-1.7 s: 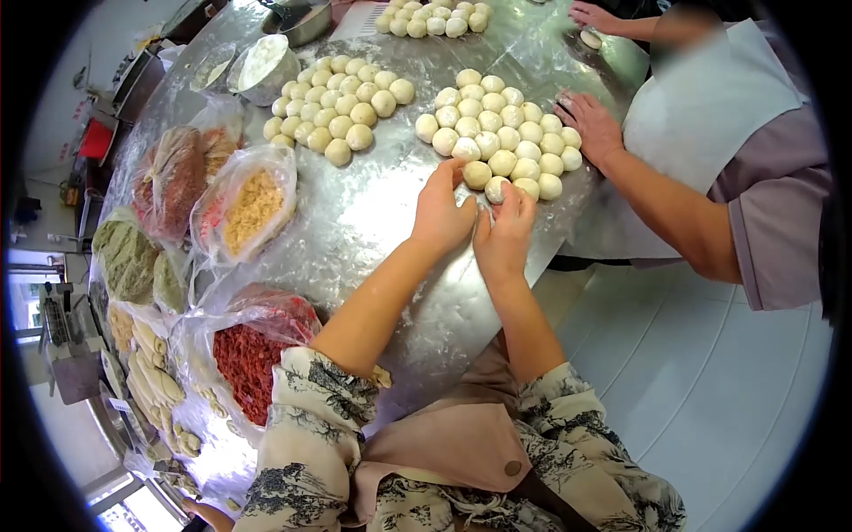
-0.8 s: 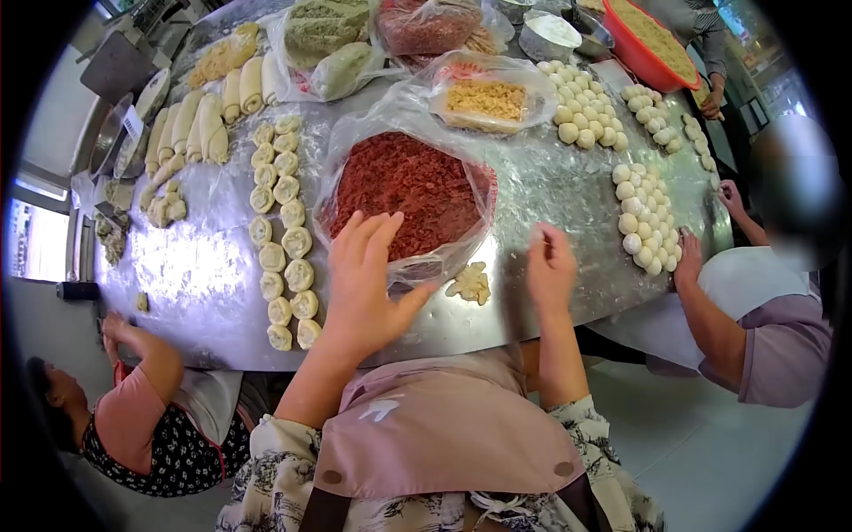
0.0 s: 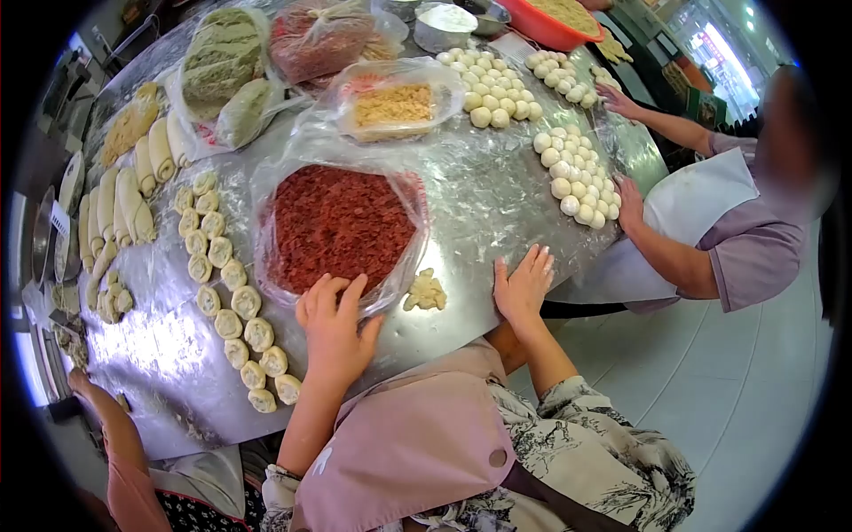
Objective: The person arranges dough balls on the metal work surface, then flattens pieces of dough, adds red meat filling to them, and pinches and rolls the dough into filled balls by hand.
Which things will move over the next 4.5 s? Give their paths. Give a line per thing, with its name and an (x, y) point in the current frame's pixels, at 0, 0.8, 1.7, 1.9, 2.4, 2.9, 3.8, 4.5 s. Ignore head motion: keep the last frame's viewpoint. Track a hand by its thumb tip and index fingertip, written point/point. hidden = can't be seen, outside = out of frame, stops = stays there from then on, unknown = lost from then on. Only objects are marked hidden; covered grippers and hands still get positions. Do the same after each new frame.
left hand: (376, 322)/(363, 281) (373, 309)/(363, 276) (376, 309)/(364, 278) (365, 311)/(354, 281) (361, 309)/(352, 280) (349, 318)/(339, 290) (336, 334)/(324, 313) (348, 335)/(344, 316)
right hand: (500, 260)/(534, 243) (483, 253)/(501, 216) (459, 161)/(491, 148) (435, 239)/(446, 200) (446, 184)/(468, 160) (498, 177)/(507, 157) (590, 131)/(596, 89) (483, 192)/(500, 163)

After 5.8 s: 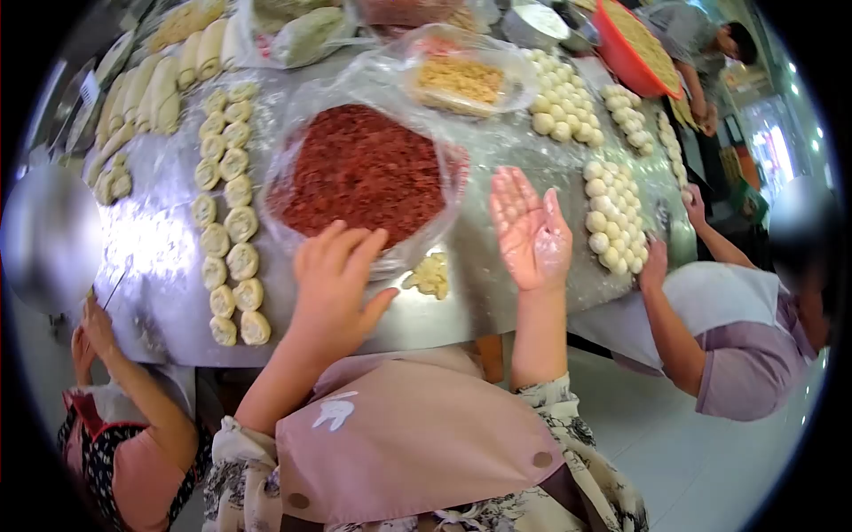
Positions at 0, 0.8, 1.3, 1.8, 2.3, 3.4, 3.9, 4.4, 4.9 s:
pale round dough piece: (254, 329) (254, 329) (256, 332) (263, 252) (340, 193) (341, 195) (335, 193) (351, 213) (377, 191)
left hand: (382, 290)/(380, 239) (266, 312)/(246, 295) (266, 336)/(243, 329) (260, 244)/(277, 216) (326, 168)/(350, 163) (338, 175)/(361, 161) (337, 177)/(345, 161) (348, 194)/(367, 171) (366, 206)/(361, 155)
right hand: (553, 187)/(514, 169) (357, 177)/(378, 156) (362, 202)/(363, 169) (357, 206)/(356, 185) (354, 180)/(355, 162) (363, 196)/(352, 166) (361, 196)/(359, 172) (335, 259)/(355, 170) (424, 151)/(382, 131)

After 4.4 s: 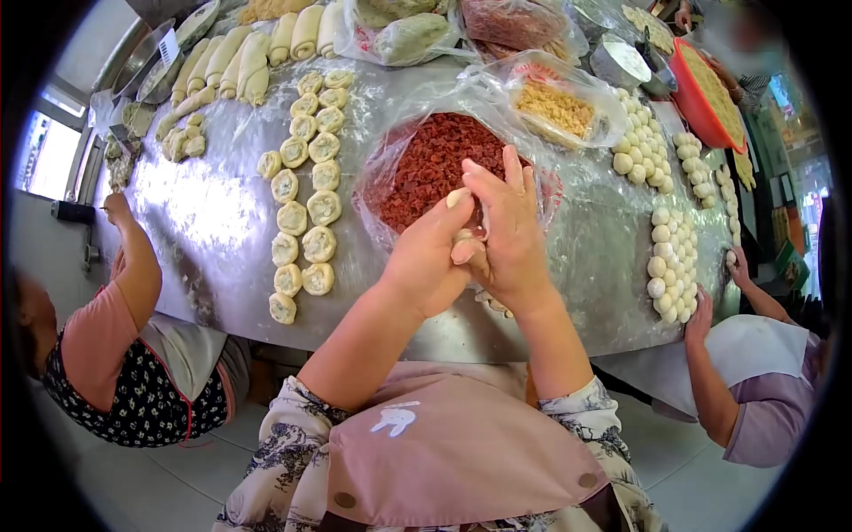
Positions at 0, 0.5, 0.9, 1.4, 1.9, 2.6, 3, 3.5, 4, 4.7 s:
pale round dough piece: (461, 217) (493, 201) (487, 229) (499, 200) (464, 208) (459, 232) (469, 237) (531, 230) (634, 210) (630, 205)
left hand: (460, 198)/(481, 181) (484, 213)/(481, 164) (473, 246)/(478, 159) (488, 187)/(500, 164) (376, 154)/(467, 154) (437, 189)/(480, 195) (442, 194)/(481, 172) (466, 204)/(483, 151) (461, 221)/(468, 195) (426, 246)/(444, 220)
right hand: (440, 258)/(471, 177) (544, 172)/(502, 145) (507, 184)/(472, 199) (522, 182)/(504, 126) (465, 218)/(471, 188) (477, 224)/(449, 207) (475, 230)/(459, 210) (551, 209)/(522, 223) (626, 202)/(641, 202) (619, 200)/(636, 197)

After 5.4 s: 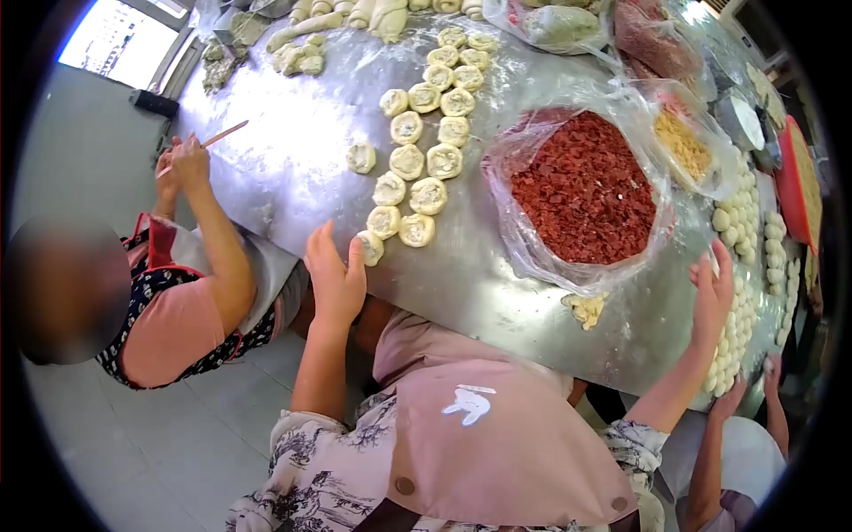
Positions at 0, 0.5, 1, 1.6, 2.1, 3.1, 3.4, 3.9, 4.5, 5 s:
pale round dough piece: (367, 247) (373, 259) (562, 214) (596, 196) (595, 189) (591, 188) (610, 198) (609, 215) (643, 194) (618, 203)
left hand: (354, 242)/(331, 223) (381, 250)/(372, 234) (566, 193)/(581, 189) (585, 154)/(614, 167) (601, 172)/(616, 171) (590, 171)/(605, 168) (594, 168)/(620, 171) (607, 182)/(629, 179) (633, 187)/(645, 175) (597, 158)/(595, 118)
right hand: (706, 254)/(715, 240) (578, 205)/(597, 163) (575, 223)/(589, 206) (624, 191)/(626, 181) (612, 200)/(615, 174) (623, 198)/(627, 180) (594, 217)/(636, 158) (631, 197)/(620, 184) (688, 181)/(658, 148) (661, 171)/(627, 176)

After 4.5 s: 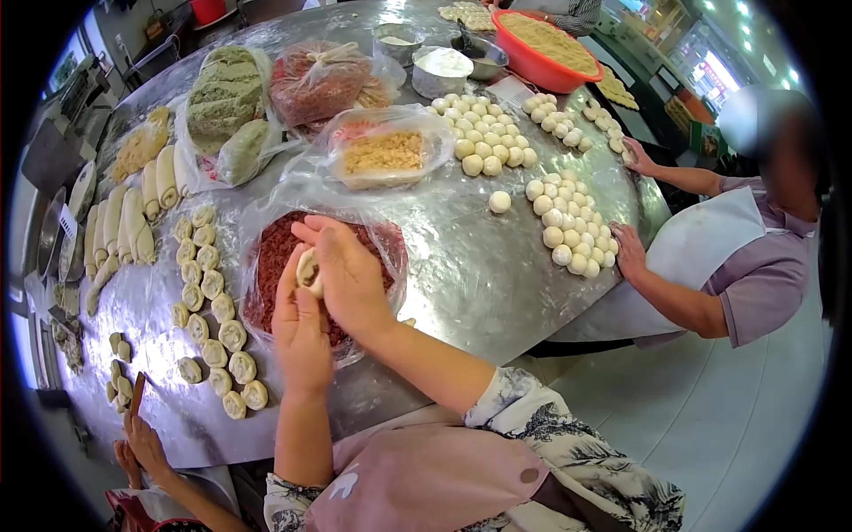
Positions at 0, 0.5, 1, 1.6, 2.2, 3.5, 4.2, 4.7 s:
pale round dough piece: (310, 271) (309, 289) (303, 293) (301, 301) (284, 319) (326, 311) (510, 216) (506, 221)
left hand: (292, 280)/(308, 253) (269, 277)/(257, 244) (298, 272)/(283, 246) (276, 277)/(270, 252) (267, 274)/(313, 298) (287, 306)/(316, 257) (294, 328)/(316, 305) (240, 387)/(243, 372)
right hand: (326, 230)/(309, 218) (308, 242)/(299, 265) (304, 250)/(295, 251) (305, 265)/(298, 258) (332, 278)/(304, 229) (314, 308)/(307, 302) (495, 220)/(516, 216) (535, 229)/(541, 229)

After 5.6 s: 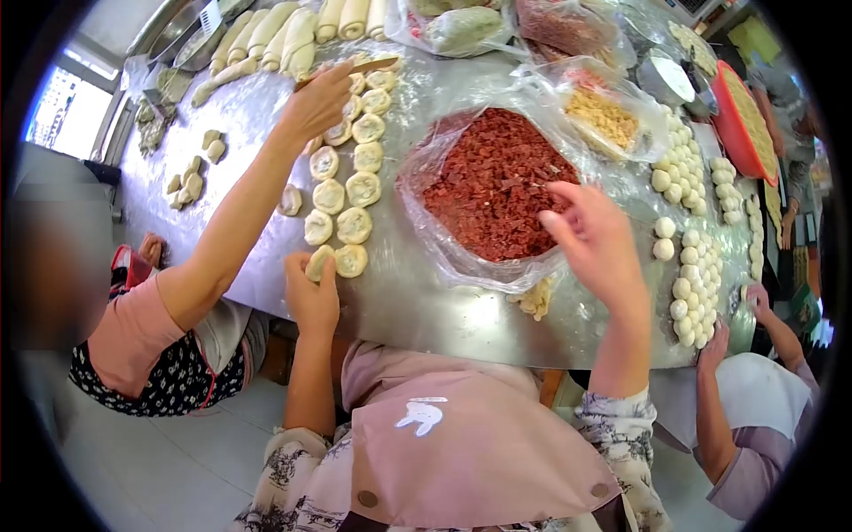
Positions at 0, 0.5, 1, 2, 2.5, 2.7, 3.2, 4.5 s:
pale round dough piece: (319, 263) (431, 216) (499, 192) (490, 183) (512, 190) (501, 194) (510, 202) (529, 226)
left hand: (329, 261)/(310, 259) (427, 199)/(448, 186) (483, 160)/(509, 162) (489, 161)/(502, 152) (499, 166)/(527, 156) (506, 178)/(521, 160) (506, 172)/(533, 160) (533, 285)/(561, 212)
right hand: (546, 222)/(554, 190) (519, 200)/(527, 172) (515, 183)/(518, 158) (510, 188)/(507, 169) (485, 224)/(521, 144) (489, 202)/(498, 162) (520, 180)/(526, 157) (521, 163)/(537, 130)

